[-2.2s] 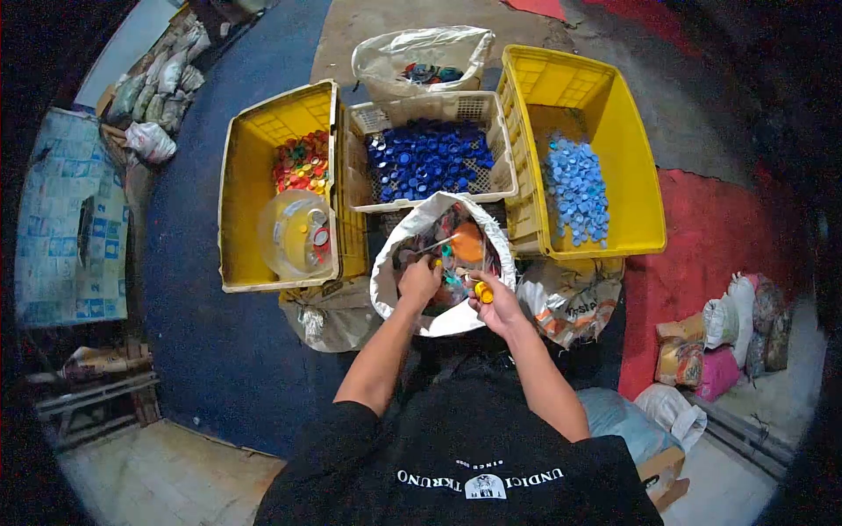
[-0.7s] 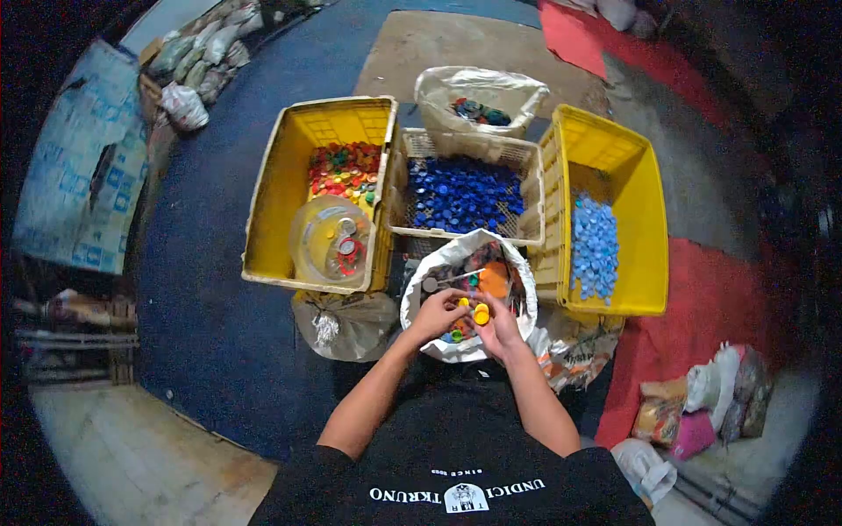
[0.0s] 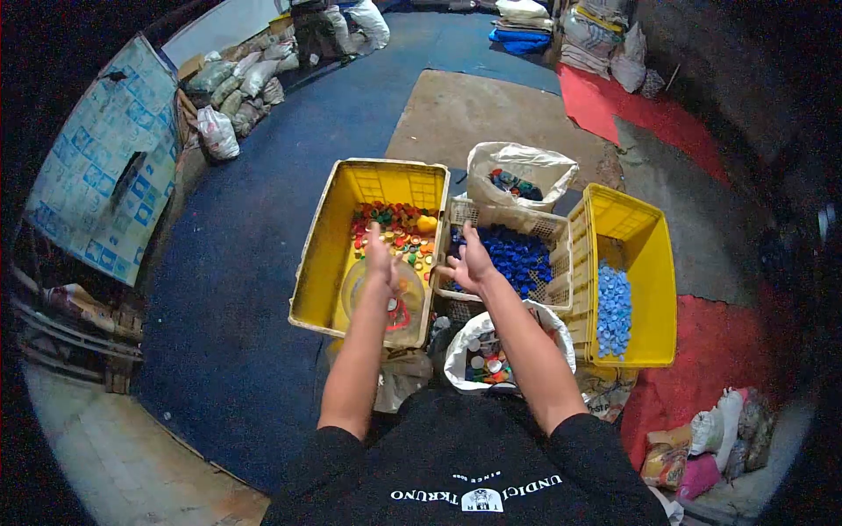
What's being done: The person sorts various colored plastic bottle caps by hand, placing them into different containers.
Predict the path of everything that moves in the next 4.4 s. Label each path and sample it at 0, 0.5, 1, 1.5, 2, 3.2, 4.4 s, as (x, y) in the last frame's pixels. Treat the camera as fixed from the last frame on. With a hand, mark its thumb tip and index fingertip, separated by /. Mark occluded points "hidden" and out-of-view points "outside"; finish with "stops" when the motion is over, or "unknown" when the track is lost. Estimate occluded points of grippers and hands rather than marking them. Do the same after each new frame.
bunch of light blue bottle caps: hidden hidden hidden hidden (495, 371) (503, 385) (515, 385)
left hand: (381, 234)/(384, 234) (467, 359)/(446, 330) (457, 355)/(456, 345) (457, 357)/(457, 344) (473, 358)/(475, 344) (472, 370)/(466, 367) (474, 375)/(470, 371)
right hand: (469, 227)/(461, 233) (505, 381)/(504, 376) (479, 392)/(484, 391) (471, 375)/(473, 377) (487, 369)/(492, 375) (495, 385)/(498, 382) (522, 368)/(513, 370)

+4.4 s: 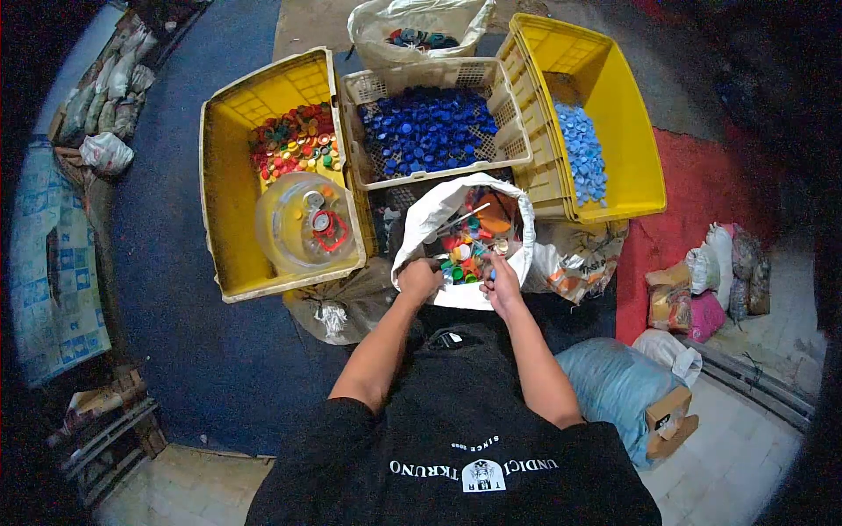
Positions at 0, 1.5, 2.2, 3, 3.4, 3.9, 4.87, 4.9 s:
white woven sack of mixed caps: (466, 242) (478, 236) (478, 236) (478, 236) (478, 236) (478, 236) (486, 241) (486, 241)
bunch of light blue bottle caps: (493, 275) (496, 287) (505, 274) (516, 257) (613, 134) hidden hidden hidden
left hand: (440, 274)/(434, 268) (458, 276)/(453, 273) (466, 280)/(460, 271) (480, 236)/(490, 250) (593, 138)/(585, 151) (503, 285)/(486, 266) (433, 233)/(405, 209) (432, 231)/(407, 211)
right hand: (495, 252)/(485, 256) (497, 269)/(488, 272) (508, 258)/(499, 260) (528, 236)/(509, 243) (668, 228)/(635, 207) (532, 245)/(524, 236) (470, 295)/(460, 284) (471, 297)/(459, 286)

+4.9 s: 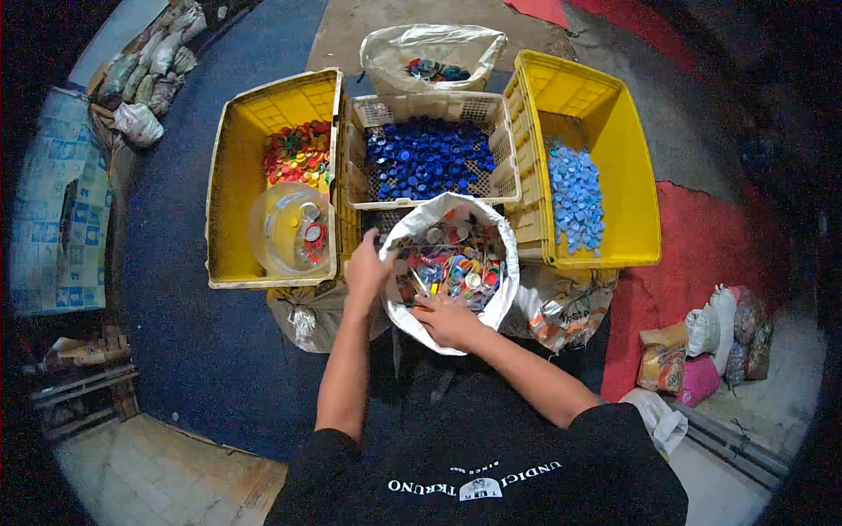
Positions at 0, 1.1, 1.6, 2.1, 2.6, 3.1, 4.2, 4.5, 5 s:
bunch of light blue bottle caps: hidden hidden (494, 270) (515, 300) (471, 281) hidden (524, 295) (528, 301) (586, 270)
left hand: (396, 253)/(377, 232) (443, 309)/(437, 292) (454, 272)/(454, 264) (462, 276)/(459, 264) (467, 296)/(460, 281) (442, 281)/(441, 274) (456, 272)/(453, 264) (462, 267)/(463, 261) (550, 227)/(563, 238)
right hand: (425, 324)/(416, 311) (473, 281)/(469, 268) (498, 274)/(496, 260) (522, 285)/(514, 283) (473, 277)/(461, 286) (494, 261)/(487, 265) (532, 278)/(518, 279) (538, 283)/(523, 284) (619, 277)/(590, 260)

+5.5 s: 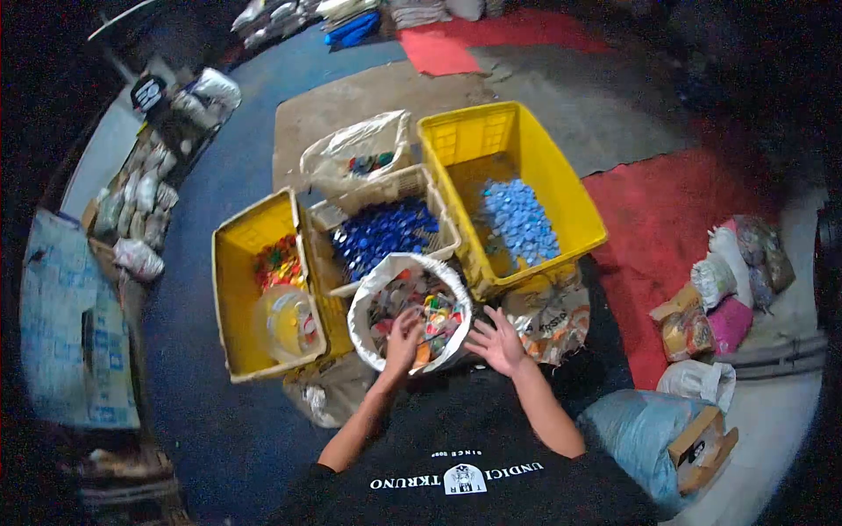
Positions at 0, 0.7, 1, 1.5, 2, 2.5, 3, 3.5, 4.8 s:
bunch of dark blue bottle caps: hidden hidden hidden hidden hidden (407, 329) (414, 338) (387, 333) (415, 348)
left hand: (422, 324)/(414, 310) (425, 394)/(427, 379) (396, 369)/(392, 362) (402, 328)/(401, 321) (409, 328)/(405, 324) (408, 334)/(399, 326) (416, 344)/(408, 326) (394, 339)/(384, 326) (400, 333)/(415, 333)
right hand: (501, 310)/(487, 309) (393, 301)/(402, 286) (391, 339)/(396, 324) (422, 379)/(424, 367) (420, 375)/(417, 364) (412, 331)/(411, 328) (422, 334)/(414, 333) (418, 327)/(416, 323) (431, 348)/(431, 325)

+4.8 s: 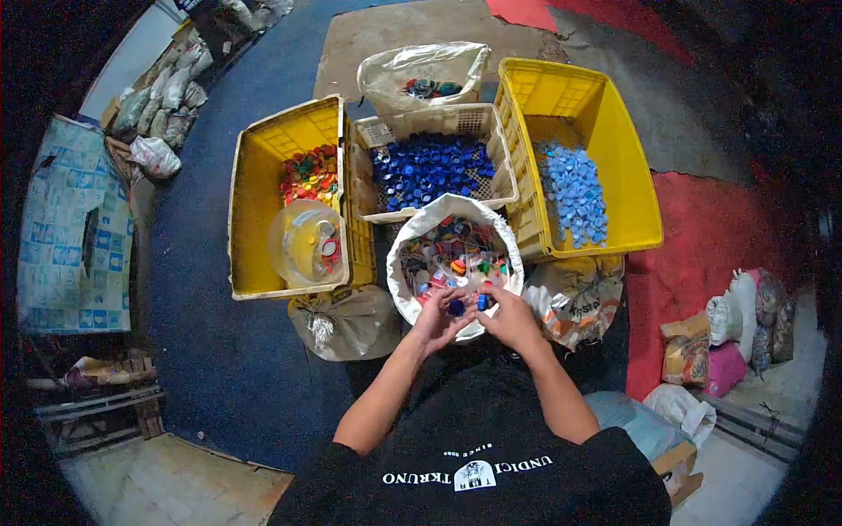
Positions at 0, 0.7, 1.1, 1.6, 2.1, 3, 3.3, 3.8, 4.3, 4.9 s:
bunch of dark blue bottle caps: (458, 308) (398, 324) (396, 322) (398, 318) (436, 291) hidden hidden hidden hidden hidden
left hand: (445, 287)/(461, 290) (392, 298)/(403, 301) (396, 298)/(402, 302) (392, 296)/(404, 296) (419, 273)/(439, 274) (342, 173)/(355, 182) (381, 261)/(369, 250) (397, 260)/(384, 239) (388, 259)/(374, 243) (418, 261)/(417, 252)
right hand: (477, 313)/(483, 286) (430, 284)/(433, 264) (432, 289)/(439, 275) (428, 263)/(429, 259) (447, 286)/(449, 279) (457, 189)/(477, 163) (479, 255)/(487, 239) (451, 242)/(449, 228) (442, 225)/(446, 224) (448, 249)/(455, 247)

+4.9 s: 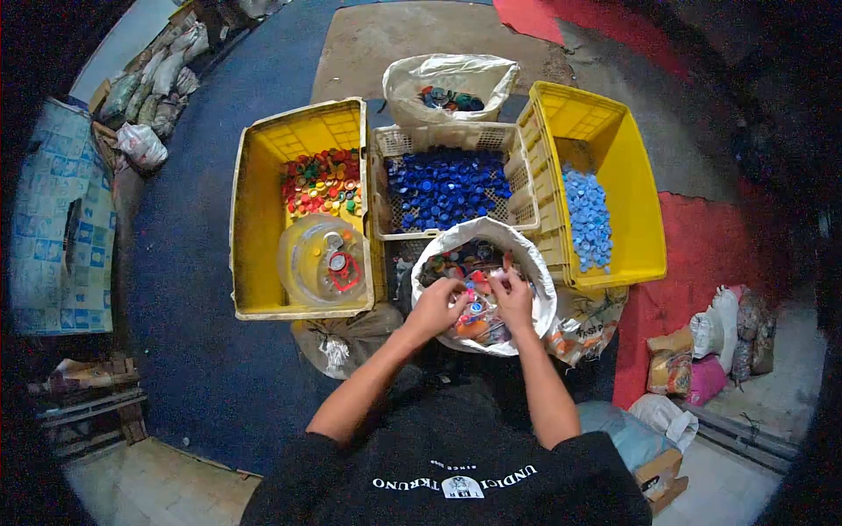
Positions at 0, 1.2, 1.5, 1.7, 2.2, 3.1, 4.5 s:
bunch of gold bottle caps: hidden (472, 290) (460, 308) (457, 311) (449, 316) (294, 210) hidden
left hand: (461, 296)/(458, 286) (475, 293)/(473, 281) (456, 301)/(467, 293) (445, 289)/(466, 292) (432, 288)/(461, 299) (248, 225)/(282, 212) (425, 320)/(404, 301)
right hand: (488, 283)/(493, 280) (499, 313)/(501, 308) (507, 302)/(507, 297) (491, 312)/(492, 307) (487, 298)/(489, 291) (348, 226)/(362, 187) (475, 282)/(475, 276)

